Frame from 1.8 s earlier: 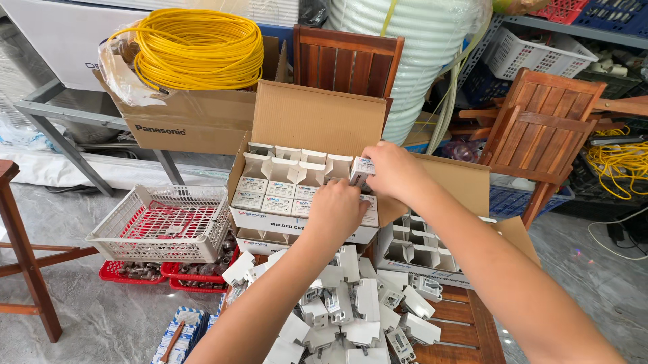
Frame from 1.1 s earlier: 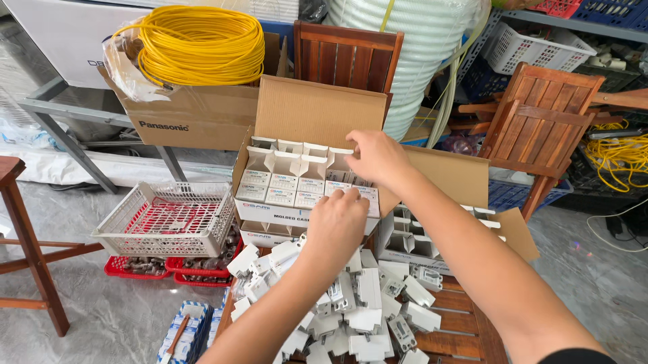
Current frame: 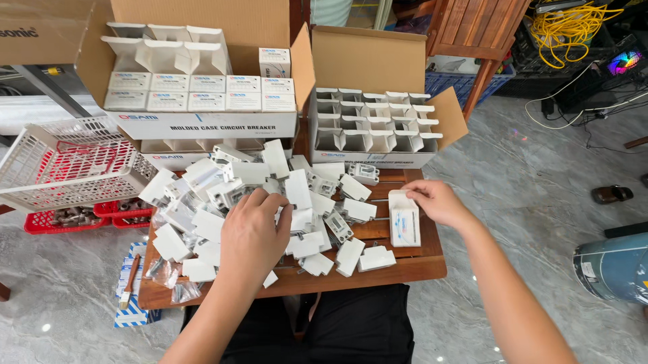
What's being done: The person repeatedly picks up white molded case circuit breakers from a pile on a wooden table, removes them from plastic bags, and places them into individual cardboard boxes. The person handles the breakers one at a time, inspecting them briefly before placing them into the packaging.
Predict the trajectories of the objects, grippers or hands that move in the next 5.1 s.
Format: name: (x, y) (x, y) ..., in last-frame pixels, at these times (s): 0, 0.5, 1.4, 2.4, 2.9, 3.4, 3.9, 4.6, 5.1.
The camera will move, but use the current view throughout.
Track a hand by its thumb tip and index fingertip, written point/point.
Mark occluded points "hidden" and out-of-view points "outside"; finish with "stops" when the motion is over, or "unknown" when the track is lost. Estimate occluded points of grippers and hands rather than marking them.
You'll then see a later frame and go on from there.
white circuit breaker: hidden hidden (303, 200) (310, 212) (309, 216) (312, 219) (309, 217) (312, 224) (303, 216)
left hand: (285, 208)/(283, 208) (269, 224)/(268, 224) (296, 209)/(295, 189) (303, 225)/(295, 189) (304, 224)/(298, 195) (317, 251)/(303, 193) (312, 239)/(304, 194) (314, 247)/(312, 213) (309, 228)/(306, 199)
right hand: (409, 196)/(401, 189) (331, 198)/(338, 184) (305, 224)/(302, 204) (312, 239)/(315, 192) (308, 243)/(315, 200) (321, 240)/(318, 200) (310, 246)/(310, 206) (330, 229)/(311, 207) (305, 259)/(308, 195)

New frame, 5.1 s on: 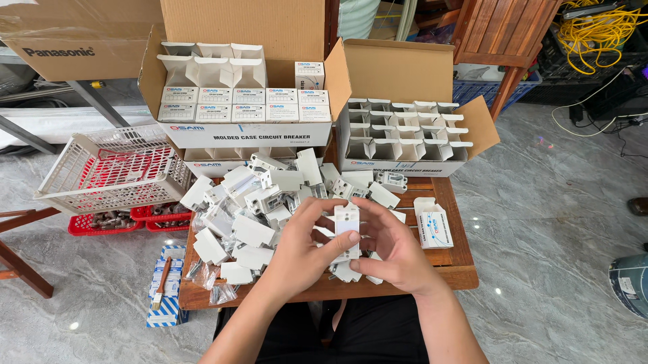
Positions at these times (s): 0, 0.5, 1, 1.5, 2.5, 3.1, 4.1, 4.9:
white circuit breaker: (347, 222) (351, 237) (353, 227) (345, 224) (333, 221) (348, 237) (392, 217) (454, 190)
left hand: (355, 234)/(349, 205) (341, 256)/(349, 216) (354, 250)/(338, 203) (343, 230)/(336, 200) (319, 209)/(342, 201) (333, 212)/(365, 217) (383, 214)/(386, 203) (454, 244)/(430, 213)
right hand: (349, 264)/(351, 202) (352, 250)/(355, 207) (355, 243)/(364, 212) (346, 240)/(354, 208) (335, 244)/(352, 214) (350, 240)/(351, 223) (383, 239)/(392, 220) (462, 186)/(449, 189)

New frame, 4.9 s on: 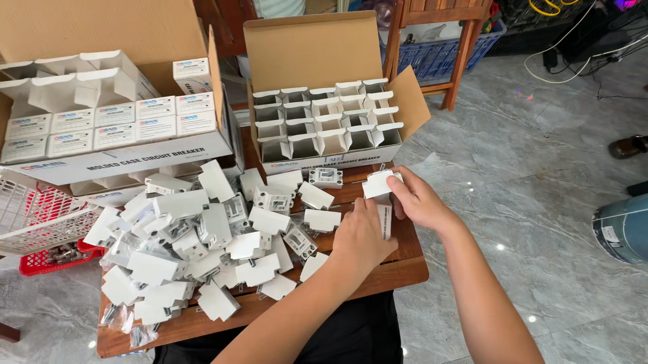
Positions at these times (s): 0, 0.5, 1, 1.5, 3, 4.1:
small white breaker box: (383, 218) (381, 233) (380, 231) (372, 236) (370, 243) (370, 243)
white circuit breaker: (381, 184) (400, 202) (386, 226) (370, 240) (377, 247) (377, 247)
left hand: (393, 241)/(369, 209) (377, 255)/(371, 206) (377, 259)/(367, 222) (343, 252)/(350, 225) (302, 290)/(306, 268) (279, 294)/(280, 299)
right hand: (392, 177)/(382, 181) (403, 204)/(404, 196) (386, 243)/(387, 227) (377, 251)/(384, 252) (313, 286)/(311, 283) (315, 283)/(318, 268)

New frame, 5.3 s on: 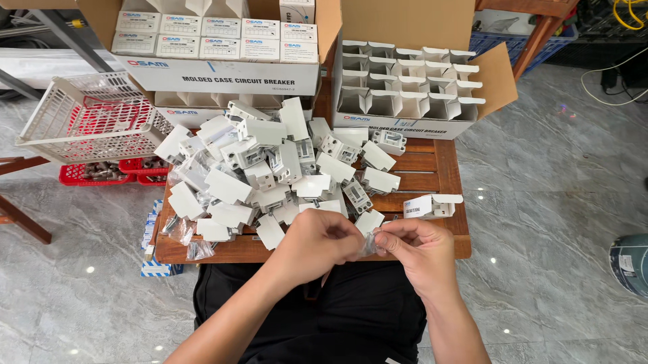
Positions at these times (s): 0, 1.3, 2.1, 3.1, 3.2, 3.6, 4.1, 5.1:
small clear bag of screws: (370, 244) (371, 239) (382, 226) (375, 226) (375, 226) (382, 229) (420, 228) (431, 200)
left hand: (356, 244)/(362, 249) (362, 242)/(367, 243) (374, 224)/(375, 219) (375, 230)/(383, 217) (376, 229)/(384, 219) (388, 232)/(393, 220) (421, 233)/(421, 235) (430, 210)/(429, 196)
right hand: (375, 238)/(381, 230) (372, 242)/(381, 236) (384, 220)/(387, 211) (380, 222)/(375, 218) (377, 223)/(373, 220) (389, 228)/(383, 223) (421, 241)/(420, 232) (441, 212)/(432, 207)

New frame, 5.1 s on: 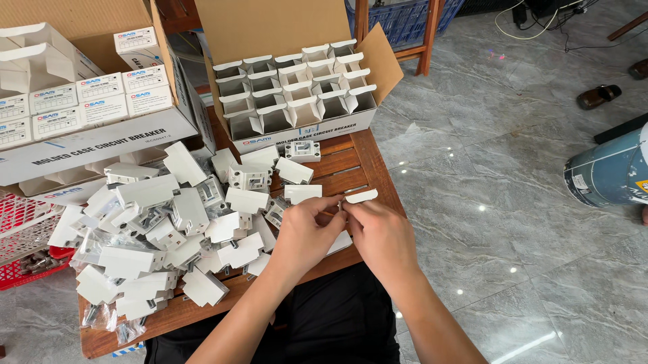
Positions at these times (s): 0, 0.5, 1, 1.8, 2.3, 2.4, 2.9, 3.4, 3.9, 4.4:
small white breaker box: (356, 204) (359, 206) (358, 209) (357, 209) (357, 208) (352, 202) (103, 30) (124, 43) (125, 45) (120, 41)
left hand: (341, 216)/(340, 200) (345, 215)/(343, 205) (354, 217)/(344, 199) (342, 218)/(350, 209) (330, 220)/(338, 211) (324, 219)/(333, 200) (61, 76)/(34, 42) (137, 103)/(114, 93) (133, 106)/(108, 94) (133, 105)/(108, 99)
right hand: (354, 213)/(344, 211) (382, 209)/(376, 206) (361, 214)/(383, 199) (363, 217)/(360, 210) (359, 220)/(353, 197) (356, 213)/(344, 187) (80, 45)/outside (97, 42)/(70, 1) (92, 44)/(63, 20) (77, 19)/outside

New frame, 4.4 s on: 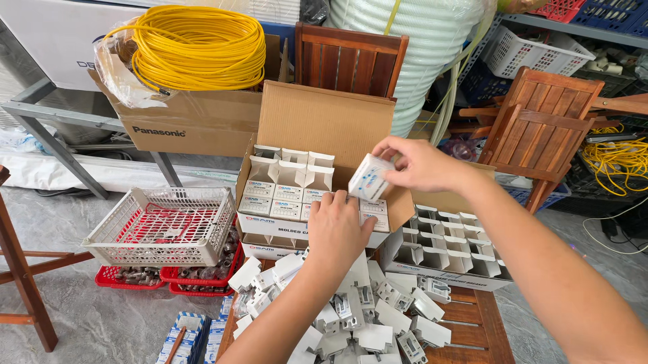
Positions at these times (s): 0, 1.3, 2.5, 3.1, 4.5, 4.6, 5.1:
small white breaker box: (371, 178) (371, 185) hidden (374, 197) stops
small white breaker box: (319, 178) (319, 178) (367, 187) (477, 345) (471, 354) stops
left hand: (370, 221)/(351, 210) (367, 224)/(348, 214) outside outside outside outside/(375, 361) outside/(399, 348)
right hand: (389, 175)/(376, 156) (381, 198)/(365, 181) (410, 163)/(406, 161) (481, 313)/(472, 311) outside outside outside/(414, 358)

